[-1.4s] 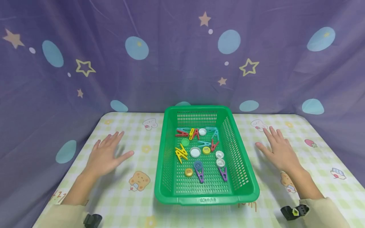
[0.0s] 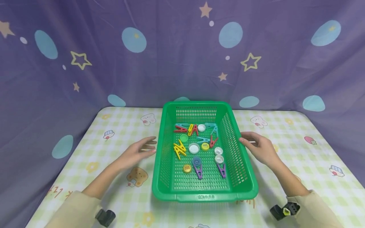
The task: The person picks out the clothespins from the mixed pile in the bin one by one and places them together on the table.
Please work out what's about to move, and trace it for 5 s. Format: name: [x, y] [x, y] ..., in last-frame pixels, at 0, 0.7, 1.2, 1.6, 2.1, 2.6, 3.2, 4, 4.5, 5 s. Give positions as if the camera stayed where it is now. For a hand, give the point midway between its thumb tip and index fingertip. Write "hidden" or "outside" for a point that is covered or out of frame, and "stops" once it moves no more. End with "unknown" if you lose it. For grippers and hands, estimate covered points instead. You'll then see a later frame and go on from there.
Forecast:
left hand: [152, 143] [154, 140] [155, 140] [155, 140] [154, 140] [154, 139] [154, 140] [155, 137] [159, 138] [163, 141]

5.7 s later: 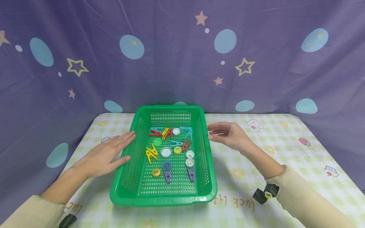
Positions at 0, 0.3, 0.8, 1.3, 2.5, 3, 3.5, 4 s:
purple clothespin: [167, 176] [167, 176] [167, 176] [167, 176] [168, 177] [166, 176] [163, 165] [166, 155]
right hand: [204, 133] [199, 132] [186, 141] [168, 162] [165, 176] [163, 177] [160, 166] [162, 157]

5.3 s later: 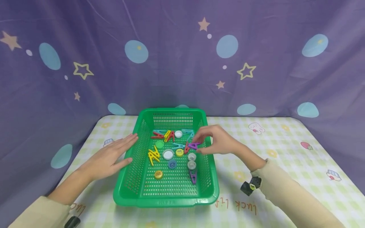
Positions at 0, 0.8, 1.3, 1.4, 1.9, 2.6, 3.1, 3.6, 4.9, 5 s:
purple clothespin: [193, 146] [215, 134] [221, 134] [222, 134] [224, 135] [225, 138] [225, 140] [225, 140] stops
right hand: [191, 148] [211, 137] [217, 136] [217, 136] [219, 136] [220, 140] [220, 142] [220, 141] [215, 134] [213, 133]

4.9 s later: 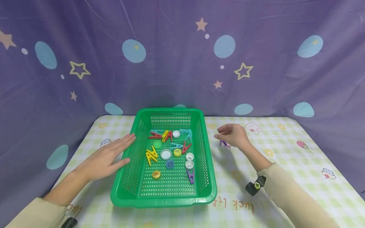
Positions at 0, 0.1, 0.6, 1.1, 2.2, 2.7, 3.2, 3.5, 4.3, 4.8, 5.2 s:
purple clothespin: [190, 177] [190, 177] [190, 177] [190, 177] [192, 178] [191, 175] [189, 167] [188, 162] [187, 152] [194, 141] [204, 139]
right hand: [213, 134] [211, 133] [197, 131] [183, 145] [189, 183] [192, 176] [186, 171] [184, 167] [184, 151] [191, 141] [201, 139]

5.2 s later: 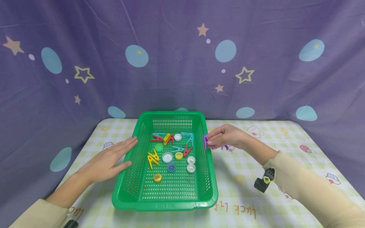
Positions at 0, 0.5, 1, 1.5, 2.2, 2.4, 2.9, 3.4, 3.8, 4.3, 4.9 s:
purple clothespin: [206, 142] [217, 143] [228, 145] [234, 145] stops
right hand: [203, 142] [214, 143] [224, 145] [231, 145] [232, 142] [230, 142] [229, 143] [230, 143] [231, 142] [226, 138] [215, 131]

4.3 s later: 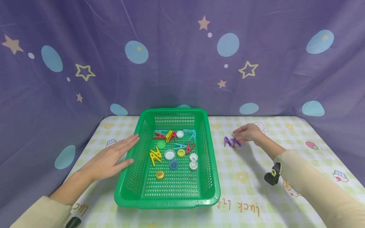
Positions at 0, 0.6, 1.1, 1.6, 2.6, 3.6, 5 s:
red clothespin: [190, 148] [190, 148] [190, 148] [190, 148] [188, 150] [195, 164] [189, 150]
right hand: [229, 135] [218, 128] [204, 122] [185, 121] [179, 148] [192, 165] [184, 151]

